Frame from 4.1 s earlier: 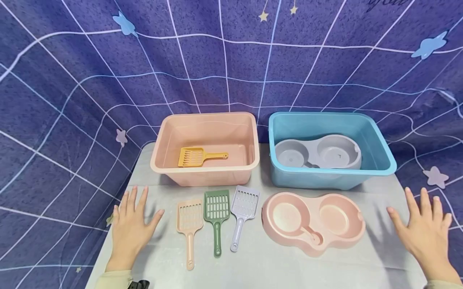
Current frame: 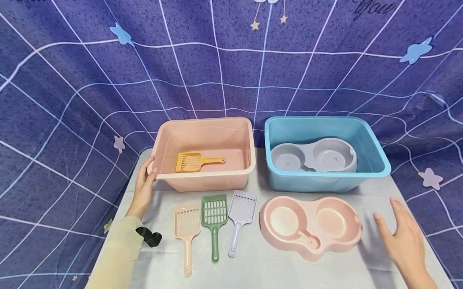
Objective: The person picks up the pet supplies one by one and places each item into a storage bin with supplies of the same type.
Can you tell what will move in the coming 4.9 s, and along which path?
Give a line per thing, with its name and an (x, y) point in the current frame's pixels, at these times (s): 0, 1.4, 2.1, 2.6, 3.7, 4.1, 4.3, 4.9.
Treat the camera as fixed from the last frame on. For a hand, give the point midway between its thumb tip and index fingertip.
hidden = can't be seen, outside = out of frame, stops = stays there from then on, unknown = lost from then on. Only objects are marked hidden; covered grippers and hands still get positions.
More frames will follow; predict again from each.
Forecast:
right hand: (381, 206) (332, 214) (302, 212) (285, 210) (256, 212) (250, 218) (248, 222) (241, 232)

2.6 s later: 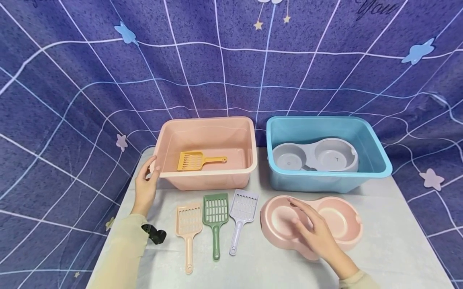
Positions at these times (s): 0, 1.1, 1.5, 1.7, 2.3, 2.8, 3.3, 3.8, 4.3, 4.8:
right hand: (286, 209) (257, 211) (252, 217) (249, 220) (242, 230) (241, 233) (239, 233) (237, 233) stops

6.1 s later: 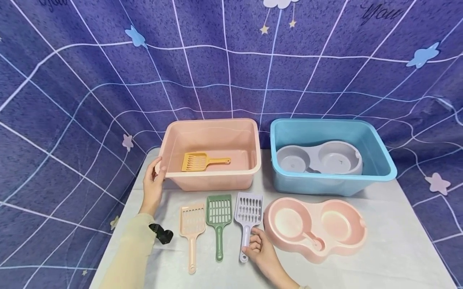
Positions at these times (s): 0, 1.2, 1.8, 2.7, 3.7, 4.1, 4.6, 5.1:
lavender litter scoop: (247, 222) (245, 223) (242, 221) (243, 221) (242, 213) (240, 207) (237, 198) (240, 185)
right hand: (242, 239) (240, 243) (238, 241) (239, 241) (238, 235) (237, 229) (234, 221) (237, 207)

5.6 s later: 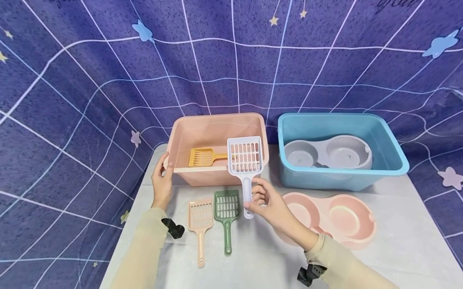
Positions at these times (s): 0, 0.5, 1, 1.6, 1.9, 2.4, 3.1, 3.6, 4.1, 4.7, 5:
lavender litter scoop: (246, 172) (246, 162) (246, 154) (245, 141) (244, 135) (244, 129) (245, 124) (241, 130) (244, 130) (231, 157) (231, 157)
right hand: (242, 194) (244, 184) (244, 174) (243, 161) (241, 155) (241, 147) (241, 139) (240, 143) (240, 144) (242, 139) (243, 140)

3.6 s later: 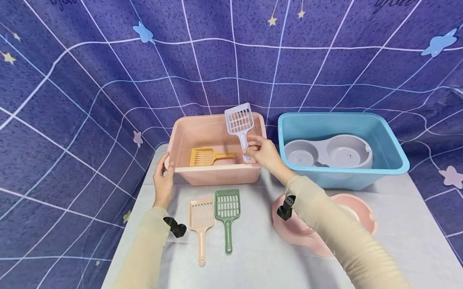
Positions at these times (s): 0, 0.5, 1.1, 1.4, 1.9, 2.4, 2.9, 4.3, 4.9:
lavender litter scoop: (241, 130) (244, 130) (231, 156) stops
right hand: (240, 143) (240, 143) (242, 139) (243, 140) (241, 146) (237, 157) (237, 172) (238, 203) (231, 214)

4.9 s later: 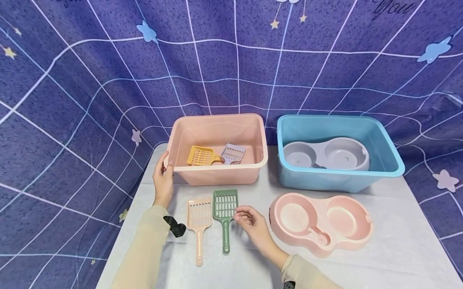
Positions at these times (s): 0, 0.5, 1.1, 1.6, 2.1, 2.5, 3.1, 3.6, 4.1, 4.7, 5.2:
right hand: (230, 214) (229, 221) (228, 229) (226, 231) (224, 231) (224, 231) (225, 232) (225, 230) (225, 229) (226, 231) (226, 233)

